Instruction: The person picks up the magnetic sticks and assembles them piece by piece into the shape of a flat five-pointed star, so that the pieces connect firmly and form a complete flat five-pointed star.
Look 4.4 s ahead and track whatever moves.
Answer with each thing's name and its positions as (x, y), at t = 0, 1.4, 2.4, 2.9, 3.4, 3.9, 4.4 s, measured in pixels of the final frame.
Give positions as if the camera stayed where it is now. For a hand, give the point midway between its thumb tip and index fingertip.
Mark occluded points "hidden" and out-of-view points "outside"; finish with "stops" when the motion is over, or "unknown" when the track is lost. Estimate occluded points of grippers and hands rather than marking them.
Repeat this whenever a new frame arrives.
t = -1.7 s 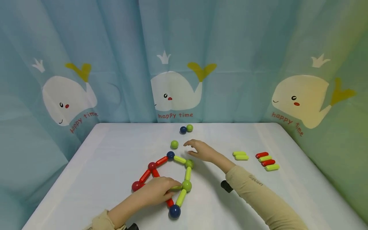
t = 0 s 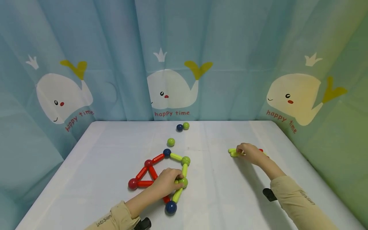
lime green magnetic stick: (236, 155) (227, 160) (192, 177) stops
right hand: (245, 155) (236, 162) (200, 178) (205, 173) (232, 153) (242, 152) (237, 153)

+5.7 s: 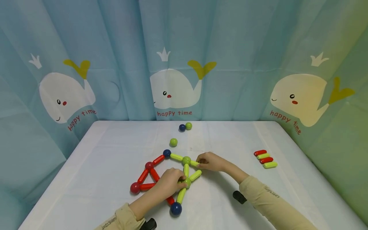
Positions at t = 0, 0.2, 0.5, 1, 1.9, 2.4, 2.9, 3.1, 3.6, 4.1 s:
green magnetic ball: (174, 142) (174, 142) (174, 142) (174, 142) (178, 144) (181, 145) (187, 146) (191, 149) (198, 153) (206, 160)
right hand: (203, 166) (203, 167) (203, 166) (189, 147) (183, 146) (187, 147) (194, 147) (197, 149) (204, 154) (213, 161)

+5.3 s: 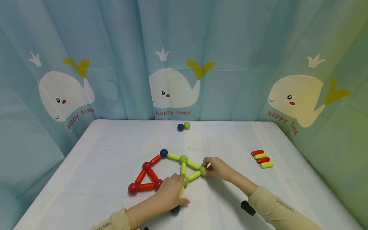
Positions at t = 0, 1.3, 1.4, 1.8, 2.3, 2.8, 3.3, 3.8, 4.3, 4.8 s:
magnetic stick and ball star frame: (166, 178) (167, 166) (167, 166) (164, 164) stops
lime green magnetic stick: (194, 176) (176, 185) (175, 185) (166, 182) (166, 183) stops
lime green magnetic stick: (193, 165) (187, 179) (186, 179) (178, 179) stops
green magnetic ball: (203, 171) (186, 192) (185, 193) (174, 192) stops
lime green magnetic stick: (267, 165) (267, 165) (267, 165) (267, 165) (266, 166) (262, 167) (241, 165) (212, 166) (195, 167) (191, 166)
left hand: (193, 190) (170, 180) (169, 180) (161, 174) (167, 172) (169, 173) (174, 173) (184, 169) (190, 169) (189, 169)
right hand: (210, 172) (252, 163) (258, 162) (274, 166) (273, 169) (268, 169) (246, 166) (219, 167) (202, 168) (198, 167)

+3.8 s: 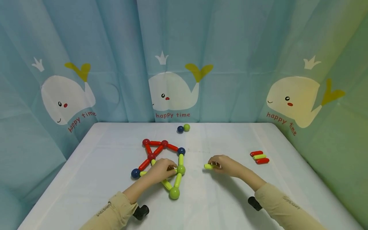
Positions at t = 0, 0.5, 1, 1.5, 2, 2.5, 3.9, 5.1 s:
lime green magnetic stick: (211, 167) (194, 167) (190, 166) (191, 166) (188, 168) stops
lime green magnetic stick: (259, 157) (259, 157) (259, 157) (259, 157) (259, 157) (259, 157) (235, 149) (190, 155)
right hand: (219, 167) (202, 169) (198, 168) (205, 166) (224, 167) (262, 158) (241, 151) (197, 156)

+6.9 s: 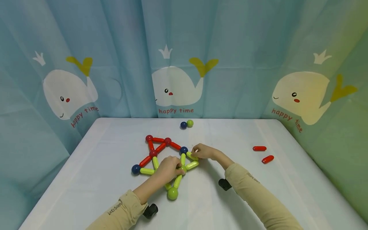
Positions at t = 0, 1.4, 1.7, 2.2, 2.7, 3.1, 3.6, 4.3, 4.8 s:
green magnetic ball: (190, 123) (190, 123) (189, 123) (192, 125) (195, 126) (198, 127) (200, 133) (202, 150) (201, 162)
right hand: (199, 157) (197, 126) (196, 125) (195, 125) (197, 126) (204, 128) (206, 133) (209, 149) (207, 162)

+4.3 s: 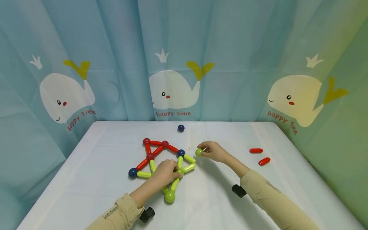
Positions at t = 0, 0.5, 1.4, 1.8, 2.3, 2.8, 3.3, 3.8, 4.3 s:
magnetic stick and ball star frame: (162, 165) (164, 165) (172, 164) stops
lime green magnetic stick: (165, 190) (165, 190) (157, 187) (152, 185) (147, 183) (147, 181) stops
lime green magnetic stick: (175, 185) (175, 185) (168, 187) (163, 190) (155, 188) (159, 187) hidden hidden hidden
green magnetic ball: (170, 197) (170, 197) (159, 199) (150, 199) (142, 194) (142, 192) stops
lime green magnetic stick: (189, 168) (189, 168) (189, 182) (186, 189) (178, 190) stops
lime green magnetic stick: (190, 158) (190, 158) (195, 172) (194, 180) (189, 183) stops
green magnetic ball: (199, 152) (198, 164) (201, 182) (197, 193) (190, 197) stops
red magnetic stick: (264, 162) (264, 162) (264, 162) (264, 162) (264, 162) (264, 162) (263, 161) (262, 162) (248, 159)
left hand: (186, 176) (187, 176) (177, 185) (172, 189) (165, 186) (173, 181) (192, 171) (196, 171) (196, 172)
right hand: (206, 151) (204, 164) (209, 185) (207, 195) (229, 180) (265, 165) (270, 163) (269, 165) (255, 162)

